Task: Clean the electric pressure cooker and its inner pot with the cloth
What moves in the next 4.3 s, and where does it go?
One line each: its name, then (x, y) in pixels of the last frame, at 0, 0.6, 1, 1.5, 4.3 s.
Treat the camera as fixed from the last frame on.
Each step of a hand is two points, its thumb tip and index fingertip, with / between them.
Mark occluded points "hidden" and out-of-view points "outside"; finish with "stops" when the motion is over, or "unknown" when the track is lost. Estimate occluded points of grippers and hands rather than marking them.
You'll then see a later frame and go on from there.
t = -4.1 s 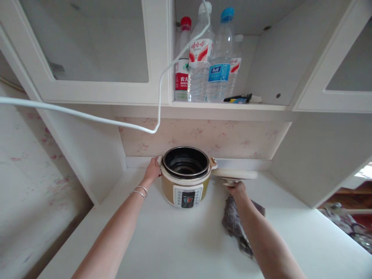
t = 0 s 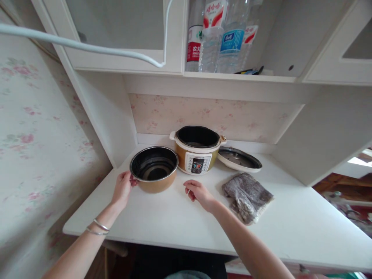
gray-brown cloth: (247, 196) (246, 195) (231, 193) (178, 151) (147, 159)
left hand: (132, 175)/(131, 176) (161, 198)/(162, 199) (146, 186)/(147, 181) (140, 180)/(143, 182) (135, 168)/(137, 173)
right hand: (187, 185)/(185, 187) (236, 197)/(245, 187) (231, 205)/(228, 190) (183, 156)/(185, 139) (153, 163)/(149, 166)

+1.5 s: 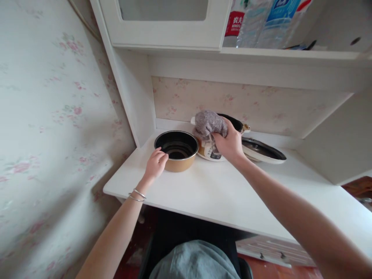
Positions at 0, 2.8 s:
gray-brown cloth: (209, 129) (169, 139)
left hand: (167, 155)/(168, 158) (160, 146)/(162, 151)
right hand: (213, 135)/(215, 119) (174, 144)/(171, 147)

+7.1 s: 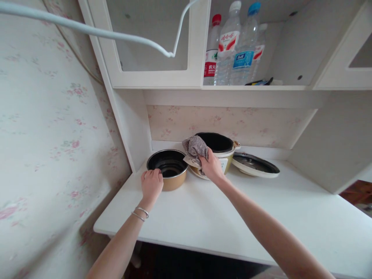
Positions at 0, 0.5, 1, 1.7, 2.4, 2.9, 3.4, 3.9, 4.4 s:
gold inner pot with black interior: (167, 169) (168, 164) (169, 165) (162, 165) (165, 163) (166, 166) (163, 165) (162, 163) (162, 166)
gray-brown cloth: (196, 151) (184, 177) (183, 178) (182, 180) (180, 183) (185, 179) (183, 179) (174, 186) (185, 175)
left hand: (159, 174)/(161, 173) (166, 172)/(167, 171) (160, 169)/(163, 167) (164, 170)/(169, 166) (167, 176)/(168, 173) (153, 171)/(155, 170) (164, 169)/(167, 165) (161, 173)/(162, 174) (146, 169)/(149, 166)
right hand: (201, 159)/(202, 148) (180, 194)/(185, 177) unknown

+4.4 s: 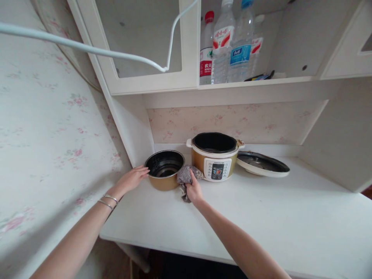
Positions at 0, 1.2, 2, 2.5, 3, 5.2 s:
gray-brown cloth: (188, 178) (179, 188) (177, 187) (189, 191) (188, 144) (226, 139)
left hand: (148, 173)/(151, 171) (167, 180)/(169, 175) (166, 176)/(167, 170) (191, 181)/(193, 179) (193, 139)/(190, 140) (231, 134)/(232, 135)
right hand: (187, 184)/(190, 169) (176, 195)/(178, 177) (172, 196)/(173, 178) (188, 188)/(184, 179) (233, 186)/(227, 185) (250, 191)/(243, 191)

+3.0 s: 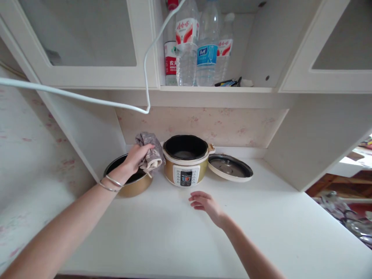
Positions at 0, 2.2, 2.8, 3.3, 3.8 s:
gray-brown cloth: (151, 152) (199, 143) (197, 141) (196, 141) (180, 152)
left hand: (155, 146)/(154, 147) (203, 139)/(203, 140) unknown
right hand: (196, 196)/(191, 195) (215, 197)/(210, 197) stops

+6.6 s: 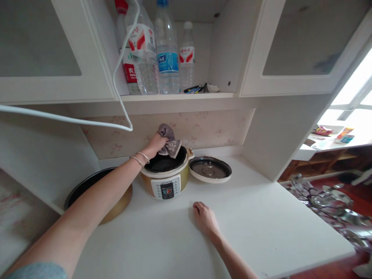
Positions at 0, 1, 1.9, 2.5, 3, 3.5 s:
gold inner pot with black interior: (100, 197) (100, 197) (94, 199) (90, 160) (153, 140) (157, 153)
gray-brown cloth: (169, 141) (180, 226) stops
right hand: (197, 208)/(193, 210) (137, 229)/(135, 233) (114, 196)/(111, 202) (118, 164)/(114, 167) (167, 142)/(165, 144) (171, 155)/(169, 157)

